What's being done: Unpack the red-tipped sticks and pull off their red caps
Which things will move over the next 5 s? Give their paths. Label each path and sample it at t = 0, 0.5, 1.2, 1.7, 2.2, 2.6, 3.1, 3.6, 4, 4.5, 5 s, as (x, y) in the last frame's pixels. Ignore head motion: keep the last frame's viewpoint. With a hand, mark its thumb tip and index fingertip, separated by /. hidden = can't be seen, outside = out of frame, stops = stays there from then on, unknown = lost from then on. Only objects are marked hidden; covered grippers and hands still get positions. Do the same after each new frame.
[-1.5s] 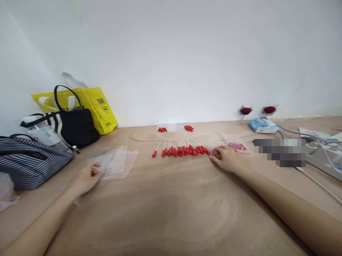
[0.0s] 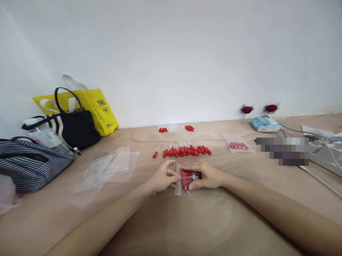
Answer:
clear zip bag: (191, 181) (193, 187) (193, 191) (192, 189) (190, 180) (191, 180) (191, 180) stops
bunch of red-tipped sticks: hidden hidden hidden hidden (189, 177) (190, 177) (189, 177) (187, 176) (183, 174) (179, 174) (173, 174)
left hand: (183, 178)/(177, 164) (186, 181)/(180, 167) (184, 185)/(182, 179) (179, 175)/(175, 172) (176, 173)/(180, 167) (184, 177)/(185, 174) (181, 176)/(186, 175) (183, 179)/(185, 181) (181, 175)/(186, 177) (172, 175)/(180, 174) (176, 178)/(175, 174)
right hand: (191, 193)/(180, 170) (184, 175)/(175, 173) (181, 178)/(181, 180) (187, 176)/(183, 179) (199, 199)/(189, 169) (199, 186)/(189, 166) (200, 190)/(192, 169) (200, 184)/(192, 168) (200, 184)/(192, 168) (199, 184)/(191, 169) (204, 182)/(195, 166)

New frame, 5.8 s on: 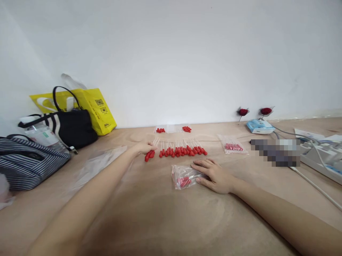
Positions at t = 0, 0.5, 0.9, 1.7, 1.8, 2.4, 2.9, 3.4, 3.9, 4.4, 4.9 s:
bunch of red-tipped sticks: (189, 181) (189, 181) (189, 181) (189, 181) (189, 181) (181, 180) (174, 178) (164, 175) (151, 155) (159, 150) (160, 151)
left hand: (160, 150)/(153, 156) (164, 149)/(158, 151) (162, 146)/(156, 149) (171, 169)/(170, 171) (176, 180)/(178, 179) (174, 182)/(180, 180) (170, 182)/(175, 180) (166, 180)/(164, 177) (157, 156)/(152, 157) (170, 143)/(169, 143) (178, 167)/(182, 163)

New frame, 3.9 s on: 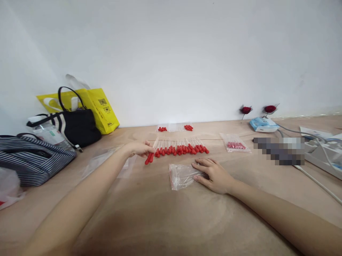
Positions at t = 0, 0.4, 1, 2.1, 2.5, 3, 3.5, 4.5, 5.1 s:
clear zip bag: (184, 176) (184, 176) (184, 176) (110, 162) stops
clear zip bag: (235, 143) (235, 143) (235, 143) (232, 142) (230, 144) (230, 149) (198, 180) (191, 172) (190, 172)
bunch of red-tipped sticks: (152, 153) (160, 148) (162, 149) hidden hidden hidden hidden hidden hidden
bunch of red-tipped sticks: hidden hidden hidden hidden hidden hidden (200, 183) hidden (188, 179)
left hand: (158, 154)/(154, 155) (172, 141)/(170, 141) (179, 165)/(183, 161) (96, 165)/(95, 161) (120, 158)/(118, 151) (180, 177)/(182, 177) (179, 167)/(178, 165) (182, 173)/(177, 167) (182, 173)/(178, 168)
right hand: (195, 178)/(191, 165) (195, 179)/(191, 165) (195, 183)/(190, 164) (226, 148)/(229, 145) (228, 149)/(231, 151) (227, 158)/(230, 157) (188, 176)/(194, 179) (174, 178)/(182, 178) (176, 174)/(182, 177)

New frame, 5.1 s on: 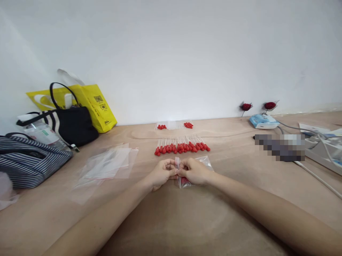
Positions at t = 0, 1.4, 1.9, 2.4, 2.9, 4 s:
bunch of red-tipped sticks: (190, 178) (185, 170) (182, 170) (173, 170) (176, 171) (168, 171)
left hand: (184, 172)/(180, 166) (179, 173)/(180, 164) (181, 175)/(183, 167) (167, 171)/(169, 170) (170, 175)/(169, 174) (172, 176)/(172, 172)
right hand: (178, 173)/(184, 176) (204, 175)/(201, 170) (203, 174)/(197, 167) (206, 172)/(200, 170) stops

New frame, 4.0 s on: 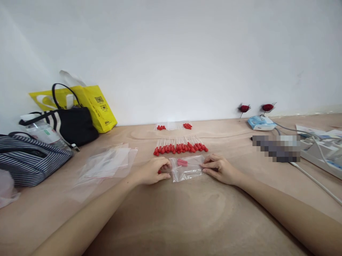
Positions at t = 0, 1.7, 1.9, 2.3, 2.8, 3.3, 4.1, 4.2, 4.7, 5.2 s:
clear zip bag: (187, 169) (186, 168) (187, 168) (186, 169) (202, 201) (186, 177) (183, 174) stops
bunch of red-tipped sticks: (166, 171) hidden (168, 145) (168, 145) hidden hidden hidden hidden hidden hidden
bunch of red-tipped sticks: (187, 164) (187, 164) (187, 164) (187, 164) (195, 198) (184, 180) (202, 170) (206, 168) (222, 167) (214, 145)
right hand: (205, 171)/(199, 168) (204, 171)/(199, 168) (205, 170)/(199, 168) (203, 171)/(196, 169) (191, 162)/(188, 161) (201, 177)/(200, 179) (208, 176)/(203, 172) (211, 175)/(206, 170) (228, 176)/(229, 172) (210, 146)/(216, 150)

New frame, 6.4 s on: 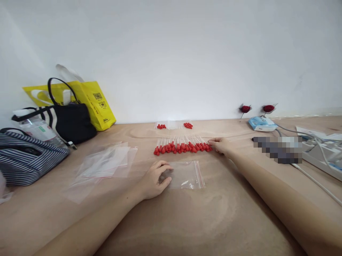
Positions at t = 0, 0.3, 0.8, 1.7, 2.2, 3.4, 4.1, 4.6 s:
clear zip bag: (185, 175) (185, 175) (187, 177) (110, 162) hidden (105, 164) stops
red-tipped stick: hidden hidden hidden hidden hidden hidden (174, 146) (172, 165)
left hand: (169, 178)/(174, 171) (169, 178)/(174, 171) (177, 186)/(184, 173) (99, 166)/(97, 158) unknown
right hand: (209, 143)/(208, 145) (209, 142)/(209, 145) (197, 190)/(187, 175) (199, 195)/(188, 179) (199, 195)/(188, 179) (196, 175)/(191, 166) (195, 170)/(191, 167) (188, 170)/(185, 161)

